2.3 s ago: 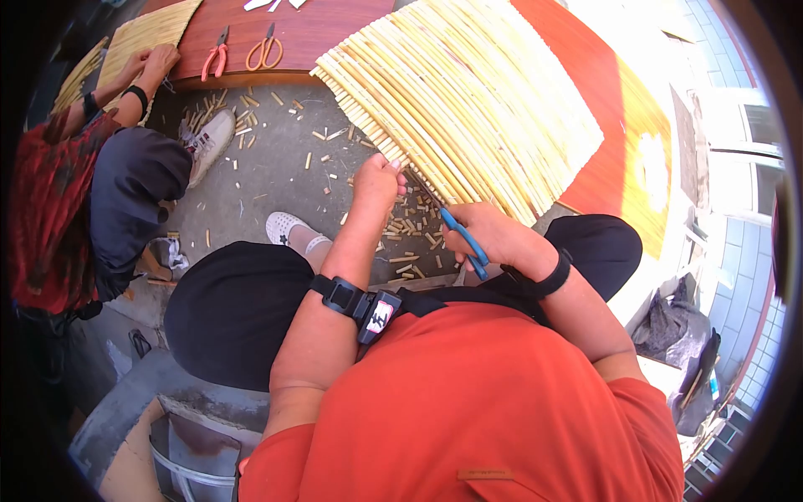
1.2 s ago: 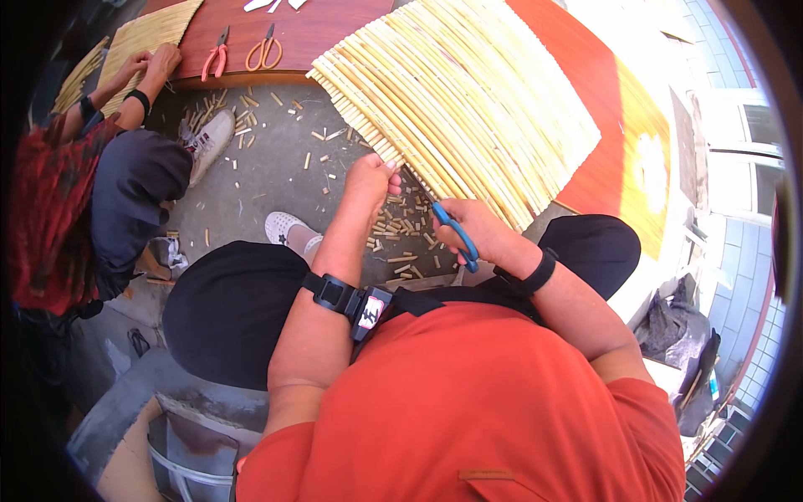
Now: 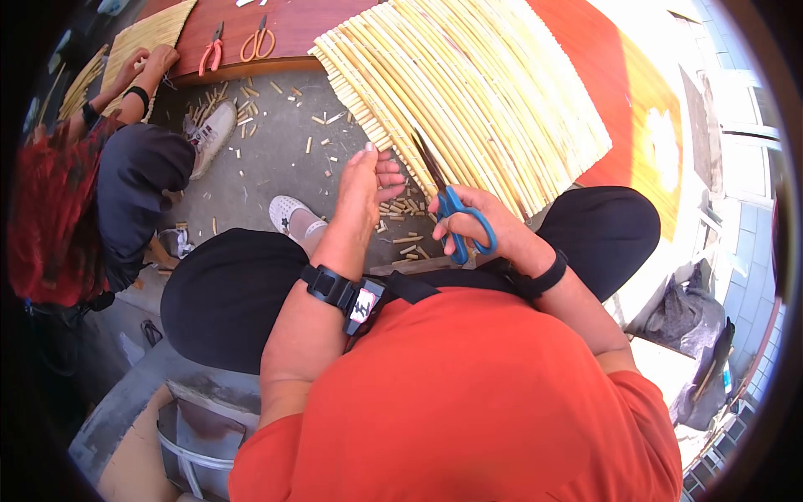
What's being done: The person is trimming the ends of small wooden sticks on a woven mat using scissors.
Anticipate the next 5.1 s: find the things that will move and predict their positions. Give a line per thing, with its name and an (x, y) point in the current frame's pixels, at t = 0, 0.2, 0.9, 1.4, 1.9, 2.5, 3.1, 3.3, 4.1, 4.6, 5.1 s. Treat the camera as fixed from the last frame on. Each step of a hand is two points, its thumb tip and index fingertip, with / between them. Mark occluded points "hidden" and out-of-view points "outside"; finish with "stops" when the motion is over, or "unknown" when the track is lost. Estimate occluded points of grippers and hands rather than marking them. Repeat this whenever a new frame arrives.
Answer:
blue-handled scissors: (450, 205) (442, 209) (431, 196) (426, 199) (427, 201) (426, 198) (430, 200) (435, 203) (427, 198) (426, 197) (432, 208)
woven mat of yellow sticks: (467, 103) (464, 99) (454, 93) stops
right hand: (450, 215)/(439, 206) (439, 226)/(430, 225) (428, 210)/(423, 212) (421, 210)/(414, 213) (421, 216)/(420, 217) (420, 212)/(416, 213) (423, 214)/(422, 216) (430, 219)/(426, 221) (422, 215)/(418, 215) (419, 212)/(417, 215) (427, 224)/(426, 224)

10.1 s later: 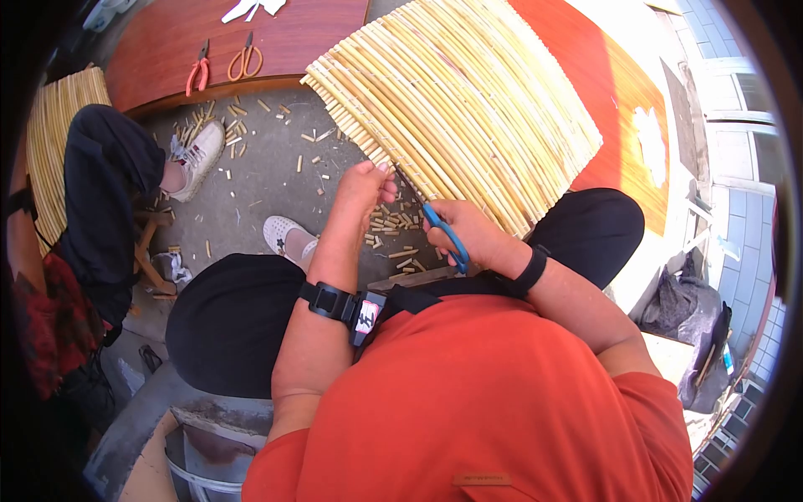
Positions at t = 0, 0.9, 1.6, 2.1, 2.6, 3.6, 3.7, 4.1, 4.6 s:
right hand: (431, 235)/(431, 235) (432, 238)/(432, 237) (439, 244)/(437, 242) (434, 233)/(428, 233) (432, 234)/(431, 235) (448, 236)/(444, 240) (443, 230)/(438, 234) (437, 224)/(434, 227) (438, 239)/(435, 239)

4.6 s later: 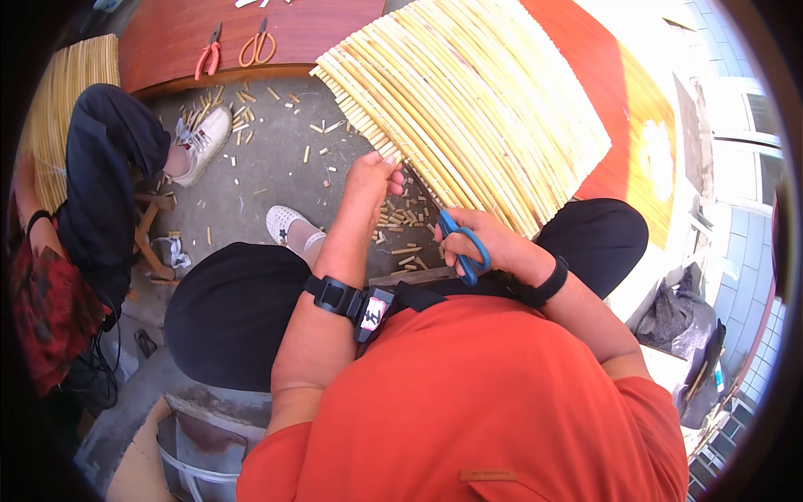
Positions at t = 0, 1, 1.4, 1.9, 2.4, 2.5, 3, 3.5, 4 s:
right hand: (446, 240)/(443, 239) (441, 228)/(439, 229) (448, 230)/(448, 232) (443, 230)/(442, 231) (461, 247)/(462, 244) (461, 247)/(460, 246) (446, 232)/(441, 233) stops

